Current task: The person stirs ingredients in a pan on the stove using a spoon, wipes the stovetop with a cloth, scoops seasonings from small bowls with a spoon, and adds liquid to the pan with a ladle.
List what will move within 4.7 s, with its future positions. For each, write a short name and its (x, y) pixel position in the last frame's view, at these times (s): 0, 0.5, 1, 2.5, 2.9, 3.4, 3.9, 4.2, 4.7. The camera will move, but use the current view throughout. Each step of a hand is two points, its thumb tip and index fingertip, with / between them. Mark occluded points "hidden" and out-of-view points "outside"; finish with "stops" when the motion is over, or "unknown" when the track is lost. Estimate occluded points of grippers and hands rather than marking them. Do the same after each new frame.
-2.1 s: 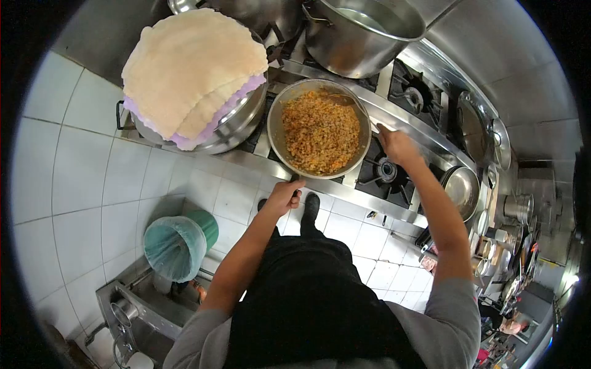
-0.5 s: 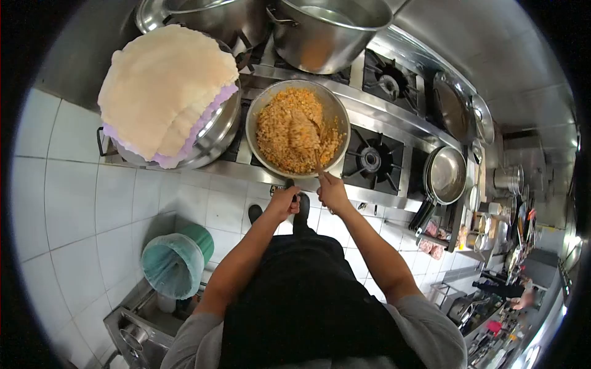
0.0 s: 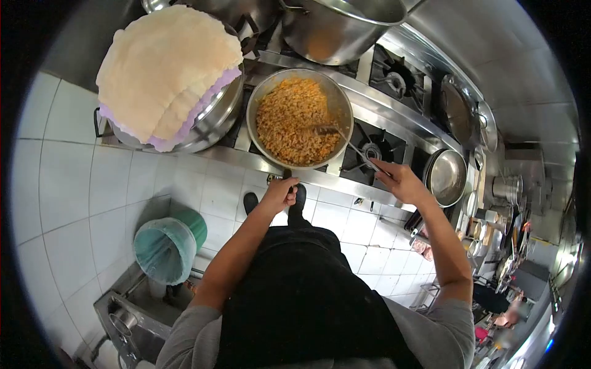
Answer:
long metal slotted spoon: (347, 140) (342, 139) (348, 113) (327, 87) (321, 119) (320, 134) (326, 124) (304, 140) (334, 90)
right hand: (379, 175)/(375, 161) (375, 167)/(370, 154) (371, 140)/(369, 125) (348, 113)/(347, 109) (355, 142)/(355, 138) (357, 151)/(349, 138) (354, 143)/(349, 131) (338, 158)/(331, 148) (361, 115)/(357, 103)

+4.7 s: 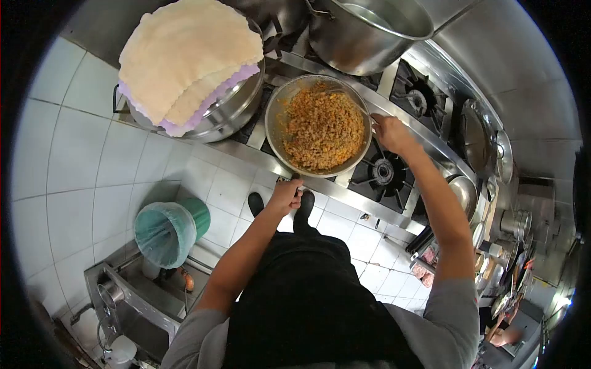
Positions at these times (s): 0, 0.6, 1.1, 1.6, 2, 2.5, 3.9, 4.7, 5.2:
long metal slotted spoon: (352, 100) (353, 148) (344, 162) (348, 165) (366, 109) (365, 114) (359, 167) (347, 167) (176, 264)
left hand: (302, 182)/(299, 186) (301, 183)/(298, 186) (302, 182)/(298, 186) (301, 184)/(298, 187) (300, 183)/(300, 186) (300, 183)/(298, 187) (300, 160)/(316, 140) outside (146, 351)/(136, 346)
right hand: (375, 128)/(374, 116) (370, 180)/(370, 176) (368, 187)/(365, 175) (372, 186)/(370, 178) (382, 141)/(381, 132) (371, 145)/(373, 141) (379, 188)/(369, 187) (386, 184)/(372, 183) (193, 273)/(195, 268)

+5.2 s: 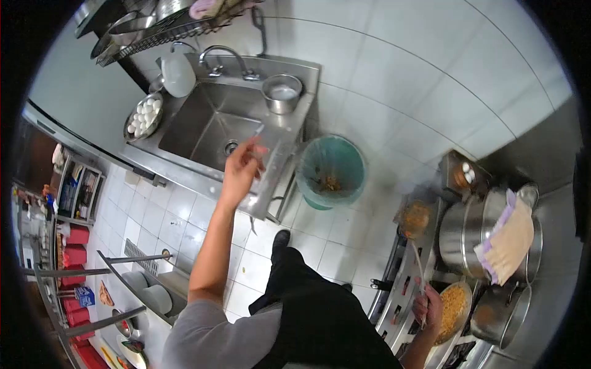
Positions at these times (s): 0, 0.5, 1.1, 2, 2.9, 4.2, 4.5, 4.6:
long metal slotted spoon: (418, 260) (336, 197) (330, 178) (331, 182) (356, 212) (450, 341) (441, 330) (441, 335)
left hand: (257, 162)/(260, 141) (257, 84)/(257, 71) (210, 91)/(213, 91) (222, 96)/(226, 100) (233, 139)/(246, 119) (423, 327)/(417, 315) stops
right hand: (429, 287)/(419, 281) (353, 220)/(340, 222) (347, 197)/(338, 200) (344, 199)/(334, 202) (355, 233)/(346, 233) (436, 349)/(437, 349) (435, 334)/(431, 331) (439, 339)/(434, 336)

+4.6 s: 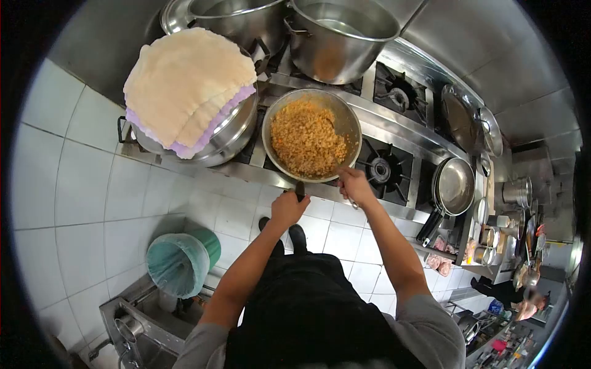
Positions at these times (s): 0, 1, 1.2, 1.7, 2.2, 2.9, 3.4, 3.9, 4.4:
long metal slotted spoon: (336, 164) (353, 121) (318, 122) (303, 129) (328, 141) (353, 129) (355, 141) (352, 130) (339, 163)
right hand: (340, 171)/(335, 175) (369, 144)/(367, 134) (339, 146)/(336, 137) (326, 150)/(328, 149) (363, 162)/(354, 151) (386, 149)/(378, 137) (375, 162)/(371, 154) (374, 147)/(369, 138) (345, 170)/(341, 174)

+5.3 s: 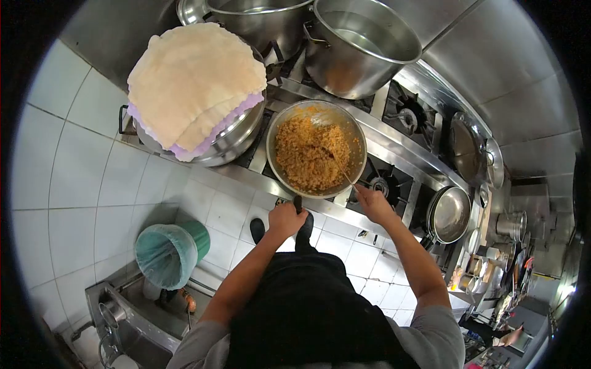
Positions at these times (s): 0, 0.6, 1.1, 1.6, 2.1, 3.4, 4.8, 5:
long metal slotted spoon: (342, 171) (341, 165) (345, 177) (349, 139) (334, 137) (323, 168) (346, 166) (358, 128)
right hand: (359, 192)/(357, 184) (358, 185)/(356, 174) (350, 183)/(347, 184) (355, 162)/(354, 157) (349, 162)/(348, 153) (352, 190)/(345, 178) (362, 188)/(360, 176) (365, 156)/(366, 152)

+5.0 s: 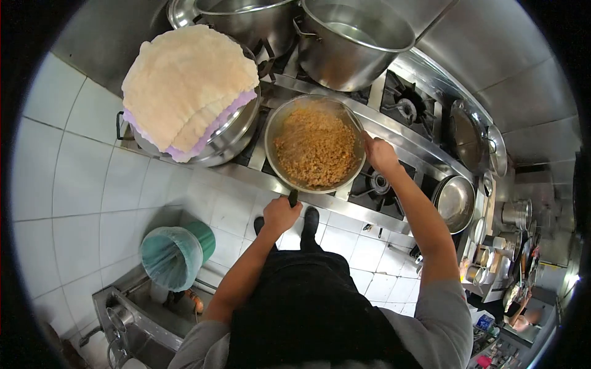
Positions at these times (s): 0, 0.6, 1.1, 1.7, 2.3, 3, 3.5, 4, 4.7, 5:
long metal slotted spoon: (355, 120) (352, 124) (350, 151) (344, 165) (353, 148) (344, 170) (351, 160) (339, 162) (353, 122) (333, 142)
right hand: (364, 147)/(365, 143) (371, 153)/(367, 146) (373, 172)/(367, 161) (364, 191)/(362, 179) (372, 173)/(366, 160) (349, 200)/(348, 191) (372, 186)/(367, 174) (355, 183)/(352, 173) (364, 144)/(360, 136) (354, 164)/(350, 155)

